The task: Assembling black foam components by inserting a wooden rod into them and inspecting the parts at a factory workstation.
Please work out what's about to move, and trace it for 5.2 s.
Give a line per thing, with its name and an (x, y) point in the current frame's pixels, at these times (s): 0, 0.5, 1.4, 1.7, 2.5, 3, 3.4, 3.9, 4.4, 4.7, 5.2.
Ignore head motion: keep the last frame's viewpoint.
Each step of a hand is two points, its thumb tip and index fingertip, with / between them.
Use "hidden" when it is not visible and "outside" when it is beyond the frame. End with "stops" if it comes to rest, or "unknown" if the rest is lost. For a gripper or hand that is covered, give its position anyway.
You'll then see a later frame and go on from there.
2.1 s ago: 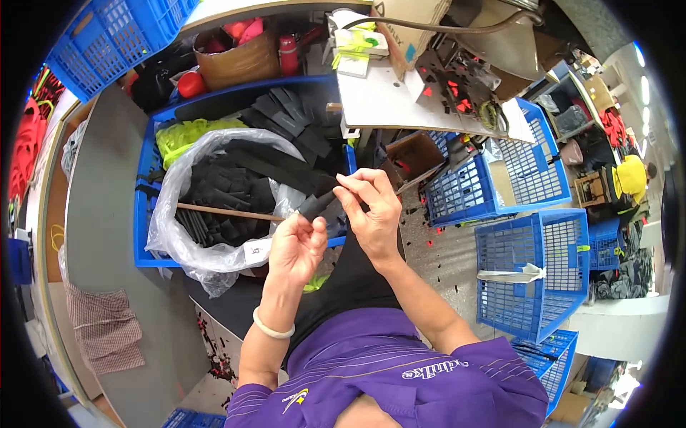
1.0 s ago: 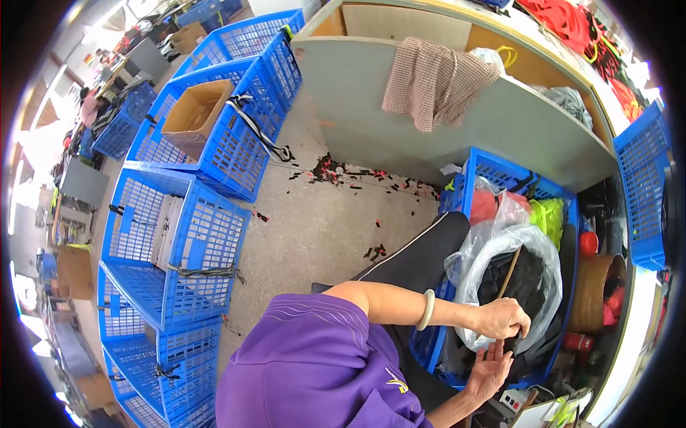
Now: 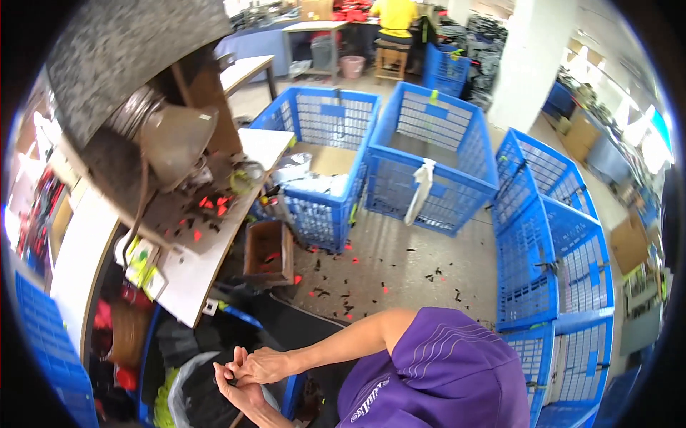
black foam sleeve: (232, 380) (216, 389) (217, 389) (223, 393) (226, 389) (232, 391) (236, 393) (242, 392) (243, 404) (250, 413) outside
left hand: (214, 367)/(230, 378) (191, 384)/(211, 389) (196, 385)/(197, 378) (204, 385)/(204, 379) (205, 382)/(218, 388) (220, 380)/(229, 386) (216, 391)/(230, 388) (222, 392)/(235, 391) (223, 399)/(236, 405) (230, 404)/(244, 413) outside
right hand: (241, 383)/(243, 378) (226, 392)/(227, 396) (225, 392)/(221, 389) (235, 394)/(227, 391) (230, 389)/(231, 388) (248, 394)/(240, 394) (244, 395)/(251, 396) (244, 388)/(246, 388) (269, 397)/(252, 403) (270, 420)/(257, 414) (258, 407)/(255, 401)

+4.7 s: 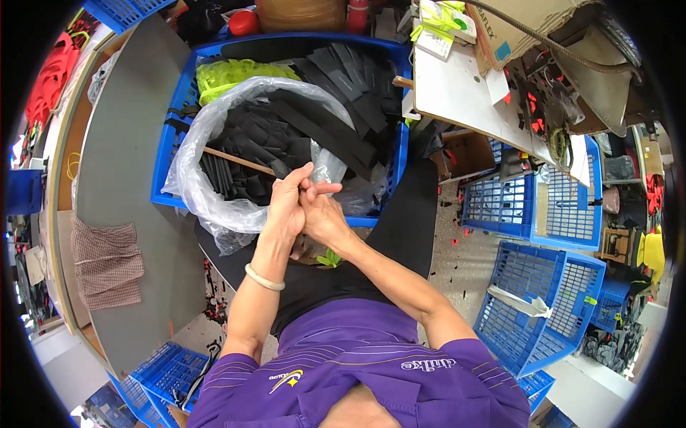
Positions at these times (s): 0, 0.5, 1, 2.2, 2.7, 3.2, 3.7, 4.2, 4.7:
wooden rod: (253, 166) (255, 166) (285, 219) (217, 199) (220, 198) (247, 199) (261, 187) (302, 122) (291, 129)
black foam sleeve: (301, 189) (228, 195) (204, 195) (213, 193) (192, 188) (214, 176) (233, 163) (255, 169) (273, 202)
left hand: (309, 164)/(304, 186) (206, 172)/(225, 186) (183, 180)/(200, 190) (246, 177)/(259, 209) (208, 175)/(235, 203) (205, 173)/(220, 175) (225, 161)/(227, 178) (256, 166)/(251, 174) (277, 202)/(265, 204)
right hand: (297, 214)/(298, 195) (305, 190)/(312, 184) (378, 245)/(376, 240) (328, 236)/(323, 225) (330, 250)/(322, 241) (331, 247)/(322, 252) (331, 240)/(325, 249) (341, 156)/(344, 154) (294, 171)/(290, 177)

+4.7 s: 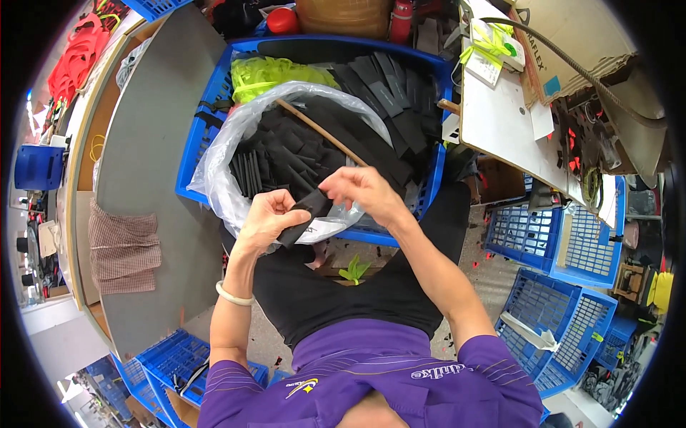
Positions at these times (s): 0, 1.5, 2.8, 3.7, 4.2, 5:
black foam sleeve: (304, 216) (351, 224) (326, 223) (328, 220) (335, 207) (388, 246)
left hand: (309, 216)/(296, 217) (360, 219)/(367, 206) (330, 203)/(334, 209) (323, 186)/(327, 181) (350, 202)/(353, 193) (391, 275)/(397, 250)
right hand: (330, 187)/(324, 192) (370, 235)/(379, 213) (362, 241)/(366, 239) (355, 269)/(351, 242) (351, 265)/(346, 234) (369, 257)/(368, 196)

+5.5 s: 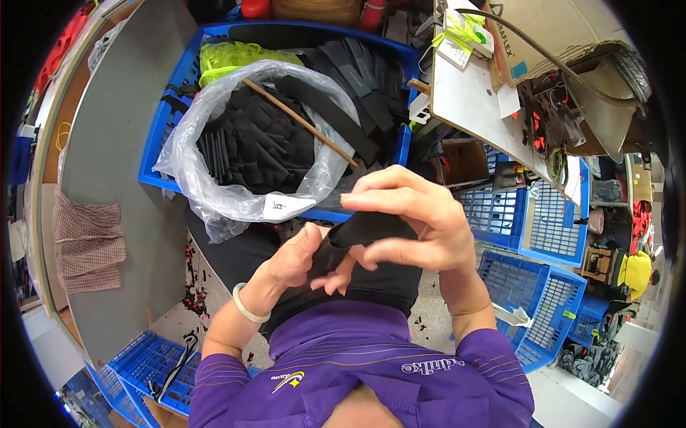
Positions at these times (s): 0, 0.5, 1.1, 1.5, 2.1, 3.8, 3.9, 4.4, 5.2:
black foam sleeve: (356, 235) (370, 220) (341, 192) (341, 190) (340, 179) hidden hidden hidden hidden
black foam sleeve: hidden hidden hidden hidden hidden (305, 212) (308, 216) (309, 203) (367, 176)
left hand: (301, 221)/(370, 267) (344, 245)/(372, 251) (350, 197)/(372, 212) (347, 199)/(353, 204) (350, 192)/(355, 193) (294, 209)/(295, 220) (297, 214)/(295, 225) (301, 202)/(305, 192) (357, 191)/(360, 173)
right hand: (368, 246)/(355, 197) (380, 197)/(392, 202) (334, 184)/(336, 182) (331, 147)/(334, 154) (335, 127)/(331, 142) (336, 239)/(330, 218) (338, 247)/(330, 231) (332, 221)/(319, 209) (377, 190)/(378, 189)

